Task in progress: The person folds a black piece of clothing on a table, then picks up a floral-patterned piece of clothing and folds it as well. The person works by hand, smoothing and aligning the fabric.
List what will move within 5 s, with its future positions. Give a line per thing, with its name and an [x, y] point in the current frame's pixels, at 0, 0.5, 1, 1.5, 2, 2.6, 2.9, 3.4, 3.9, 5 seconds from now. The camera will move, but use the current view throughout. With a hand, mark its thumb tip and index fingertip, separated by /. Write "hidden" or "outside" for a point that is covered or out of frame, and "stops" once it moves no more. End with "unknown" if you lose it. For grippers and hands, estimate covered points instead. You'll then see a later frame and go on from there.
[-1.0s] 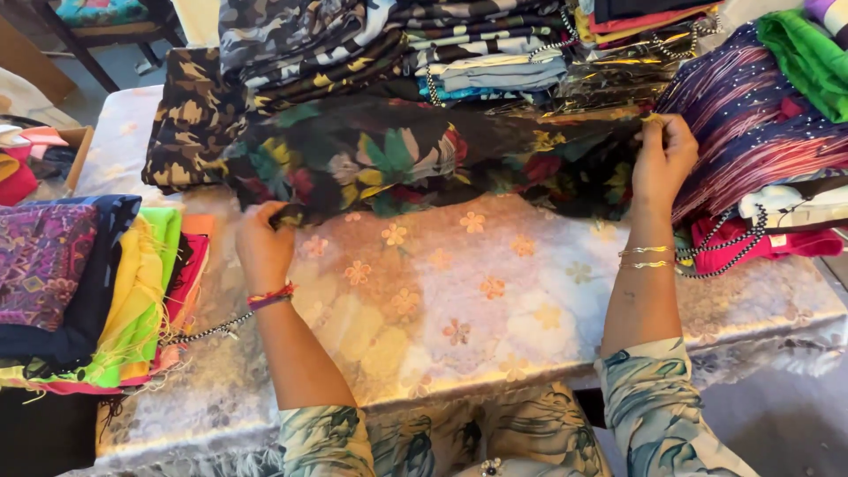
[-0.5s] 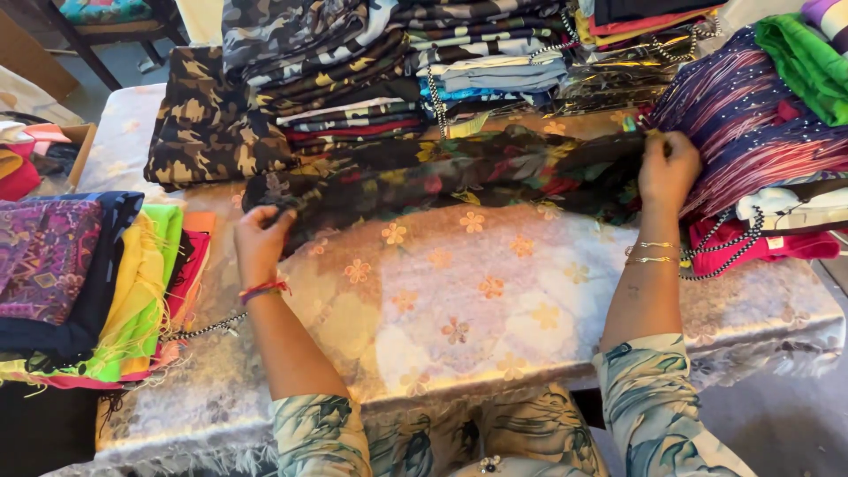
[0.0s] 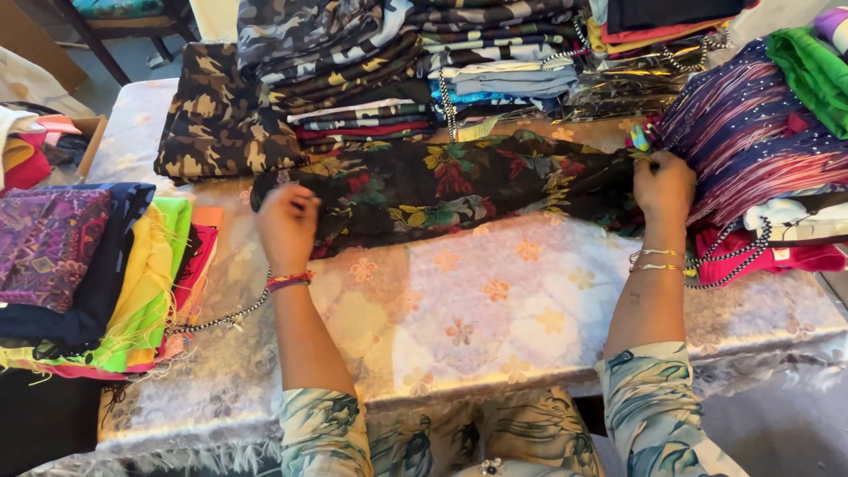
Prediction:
black floral sheer fabric: [450, 186] [452, 185] [452, 182] [453, 183] [451, 186] [457, 177] [458, 176] [444, 194] [446, 153] [428, 190]
left hand: [311, 200]/[301, 196] [353, 243]/[345, 234] [341, 217]/[338, 211] [355, 232]/[352, 221] [349, 228]/[351, 221] [300, 211]/[298, 204] [256, 193]/[253, 185] [287, 225]/[293, 215] [209, 186]/[203, 175] [348, 224]/[351, 216]
right hand: [641, 158]/[652, 154] [640, 158]/[650, 155] [638, 158]/[647, 155] [641, 156]/[652, 153] [643, 159]/[651, 158] [652, 154]/[656, 154] [659, 140]/[660, 138] [586, 209]/[586, 203] [646, 127]/[647, 116] [535, 198]/[535, 189]

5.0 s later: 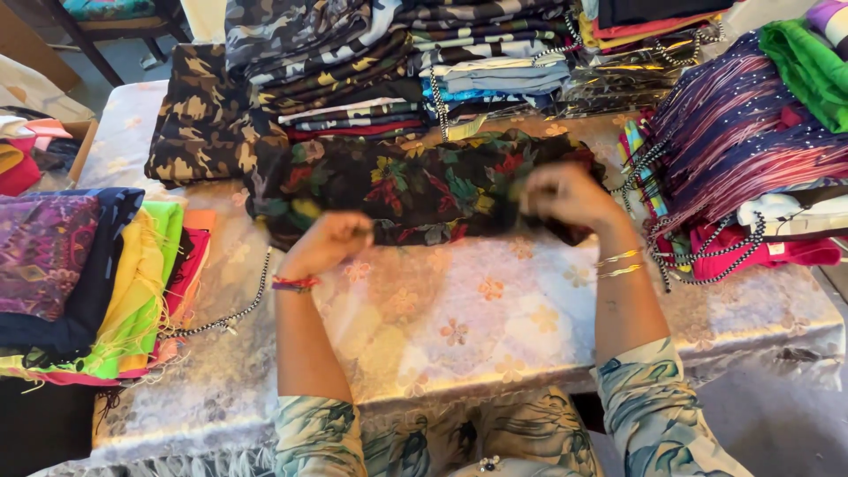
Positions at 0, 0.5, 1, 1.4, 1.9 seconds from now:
black floral sheer fabric: [427, 188] [420, 164] [418, 172] [417, 171] [428, 204]
left hand: [346, 223]/[350, 215] [398, 225]/[397, 221] [442, 216]/[450, 204] [457, 225]/[443, 185] [499, 320]/[505, 307]
right hand: [534, 194]/[534, 185] [508, 242]/[495, 229] [487, 197]/[473, 154] [482, 206]/[466, 158] [493, 205]/[491, 193]

